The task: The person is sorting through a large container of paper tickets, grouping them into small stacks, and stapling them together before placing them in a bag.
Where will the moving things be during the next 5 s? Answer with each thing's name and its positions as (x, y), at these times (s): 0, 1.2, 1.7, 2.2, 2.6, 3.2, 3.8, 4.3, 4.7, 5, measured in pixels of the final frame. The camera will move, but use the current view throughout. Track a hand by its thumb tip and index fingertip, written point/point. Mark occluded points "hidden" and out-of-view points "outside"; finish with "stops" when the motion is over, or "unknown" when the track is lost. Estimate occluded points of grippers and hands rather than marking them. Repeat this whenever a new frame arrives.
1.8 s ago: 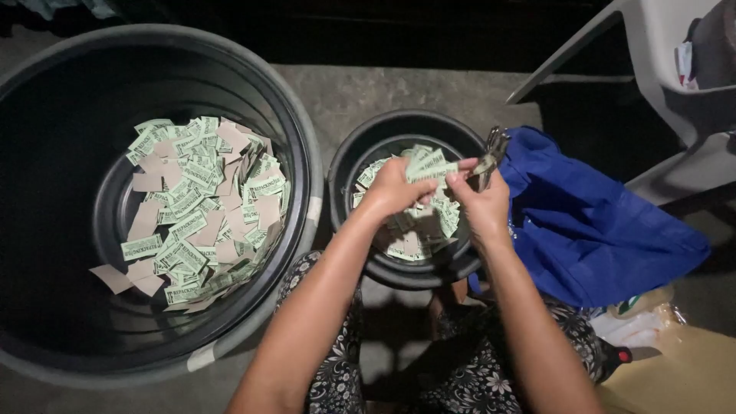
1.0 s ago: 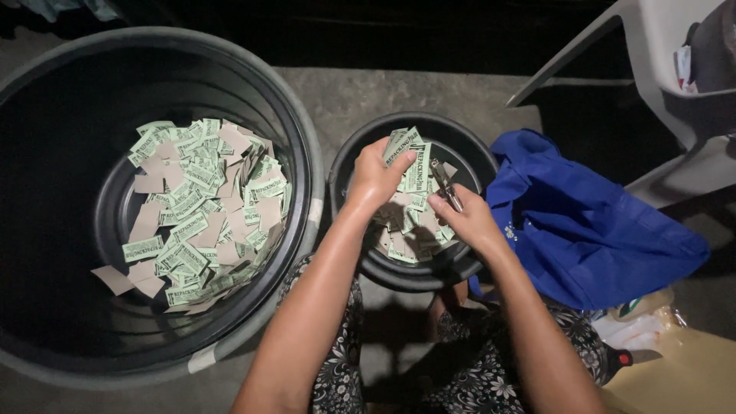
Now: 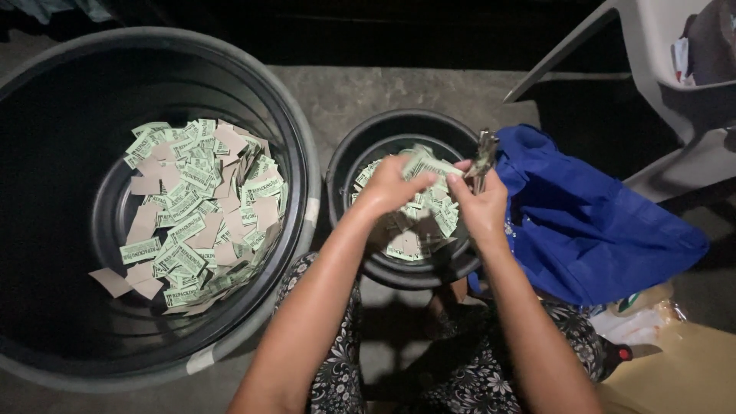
metal plier-style hole punch: (483, 160) (464, 167) (462, 164) (474, 162) (445, 182) (437, 181) (466, 161) (469, 164) stops
small stack of green paper tickets: (427, 166) (405, 154) (420, 183) (426, 180) (415, 159) (408, 155) (415, 173) (417, 169) (419, 161) (414, 157)
left hand: (437, 176)/(427, 168) (415, 149)/(416, 166) (428, 191)/(423, 185) (432, 195)/(430, 199) (420, 153)/(409, 157) (413, 153)/(406, 157) (427, 170)/(429, 180) (425, 178)/(418, 174) (426, 171)/(418, 170) (434, 171)/(412, 165)
right hand: (449, 177)/(459, 166) (436, 182)/(443, 179) (427, 190)/(442, 174) (442, 181)/(454, 168) (421, 196)/(429, 190) (422, 193)/(436, 207) (431, 183)/(443, 171) (434, 182)/(447, 166) (435, 179)/(440, 180) (438, 178)/(443, 180)

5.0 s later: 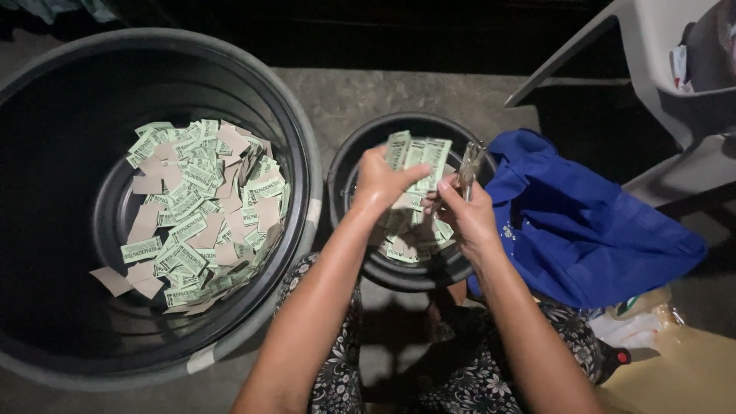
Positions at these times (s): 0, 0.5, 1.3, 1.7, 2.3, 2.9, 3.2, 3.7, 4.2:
metal plier-style hole punch: (468, 171) (441, 187) (451, 185) (436, 192) (444, 189) (431, 186) (458, 173) (470, 163) (474, 164)
small stack of green paper tickets: (417, 160) (404, 157) (400, 155) (409, 161) (403, 151) (401, 155) (423, 167) (431, 170) (424, 163)
left hand: (437, 174)/(415, 168) (422, 166)/(403, 152) (403, 151)/(399, 154) (416, 158)/(405, 155) (403, 142)/(405, 149) (412, 157)/(397, 152) (443, 180)/(429, 176) (438, 177)/(438, 169) (439, 182)/(421, 164)
right hand: (441, 181)/(445, 183) (423, 196)/(430, 201) (429, 195)/(437, 204) (417, 194)/(430, 208) (429, 202)/(431, 194) (424, 199)/(421, 198) (432, 192)/(443, 182) (435, 186)/(449, 169) (441, 179)/(453, 171)

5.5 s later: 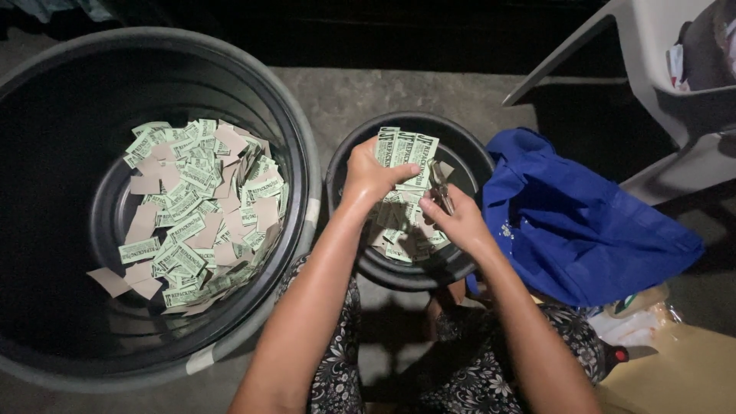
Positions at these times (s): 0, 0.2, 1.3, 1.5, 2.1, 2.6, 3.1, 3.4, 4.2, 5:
metal plier-style hole punch: (440, 187) (439, 186) (436, 186) (447, 183) (431, 190) (429, 191) (429, 191) (427, 187) (430, 193) (455, 207)
left hand: (417, 168)/(399, 158) (421, 171)/(401, 160) (423, 163)/(410, 159) (408, 144)/(409, 151) (398, 146)/(407, 158) (409, 149)/(409, 155) (411, 161)/(406, 151) (411, 158)/(405, 150) (411, 148)/(412, 146) (439, 192)/(461, 165)
right hand: (422, 199)/(429, 197) (420, 194)/(433, 207) (417, 196)/(431, 212) (424, 197)/(433, 205) (417, 197)/(423, 203) (415, 201)/(421, 206) (408, 199)/(419, 209) (413, 199)/(426, 213) (415, 197)/(424, 207) (448, 213)/(452, 203)

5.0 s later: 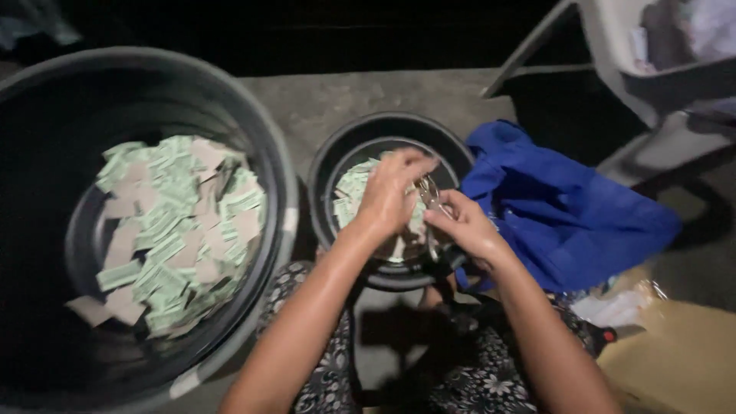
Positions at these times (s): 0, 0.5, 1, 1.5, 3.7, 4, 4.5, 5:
metal plier-style hole punch: (432, 207) (621, 207) (594, 207) (561, 211) hidden hidden hidden hidden
left hand: (415, 194)/(433, 165) (572, 207)/(583, 202) (562, 210)/(566, 214) (538, 218)/(535, 222) (276, 202)/(265, 195) (282, 213)/(271, 216) (224, 251)/(210, 235) (176, 241)/(171, 232)
right hand: (426, 214)/(430, 203) (581, 216)/(591, 195) (574, 218)/(584, 210) (549, 219)/(556, 217) unknown

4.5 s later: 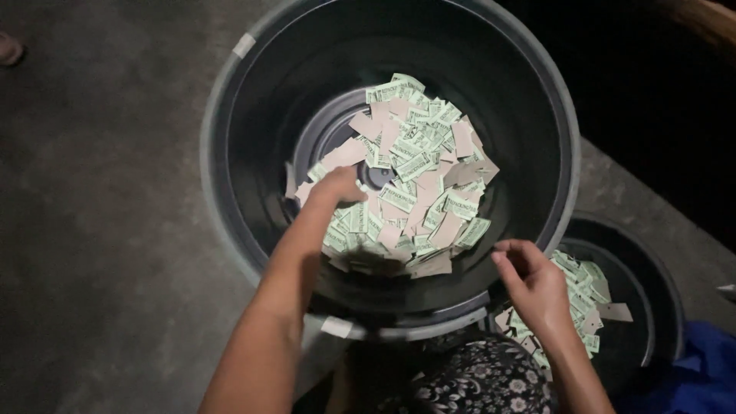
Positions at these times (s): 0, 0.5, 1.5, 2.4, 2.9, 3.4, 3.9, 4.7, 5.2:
handful of green paper tickets: hidden (344, 180) (361, 199) (362, 213) (370, 213) (377, 215) stops
left hand: (368, 196)/(355, 176) (323, 168)/(319, 158) (346, 170)/(340, 171) (367, 181)/(364, 194) (366, 198)/(363, 207) (359, 192)/(360, 197) (368, 199)/(365, 197) (367, 197)/(367, 200) (374, 188)/(365, 200)
right hand: (494, 255)/(497, 244) (451, 215)/(457, 203) (359, 212)/(375, 191) (355, 213)/(367, 200) (375, 206)/(371, 196) (388, 198)/(387, 198) (384, 202)/(378, 195) (378, 208)/(378, 200) (393, 207)/(394, 204)

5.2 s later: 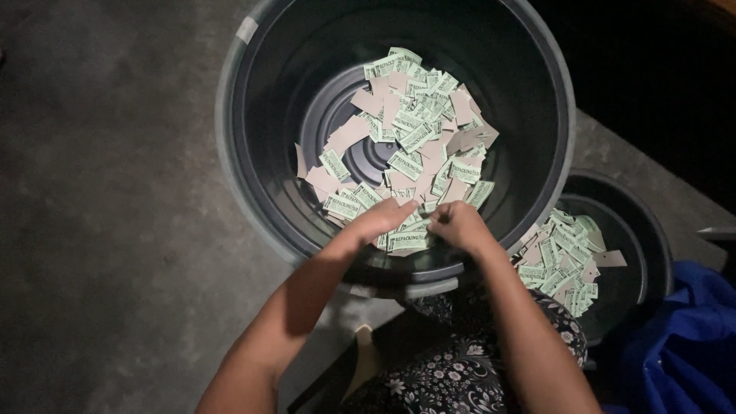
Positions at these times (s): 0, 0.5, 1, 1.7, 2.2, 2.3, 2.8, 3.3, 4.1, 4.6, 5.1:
handful of green paper tickets: (407, 233) (403, 233) (404, 237) (404, 237) (402, 238) (406, 236) (410, 237) (407, 230) (457, 184) (463, 182) (423, 204)
left hand: (414, 203)/(399, 211) (404, 203)/(397, 206) (410, 203)/(406, 212) (397, 209)/(392, 214) (396, 207)/(392, 215) (395, 210)/(390, 217) (414, 219)/(406, 220) (419, 190)/(406, 202) (373, 211)/(376, 198) (388, 202)/(393, 201) (400, 208)/(407, 195)
right hand: (428, 227)/(429, 224) (408, 246)/(418, 207) (403, 253)/(417, 202) (411, 240)/(408, 214) (406, 240)/(401, 216) (411, 236)/(407, 219) (413, 241)/(410, 226) (407, 232)/(418, 224) (458, 193)/(466, 182) (462, 189)/(471, 182) (423, 216)/(424, 203)

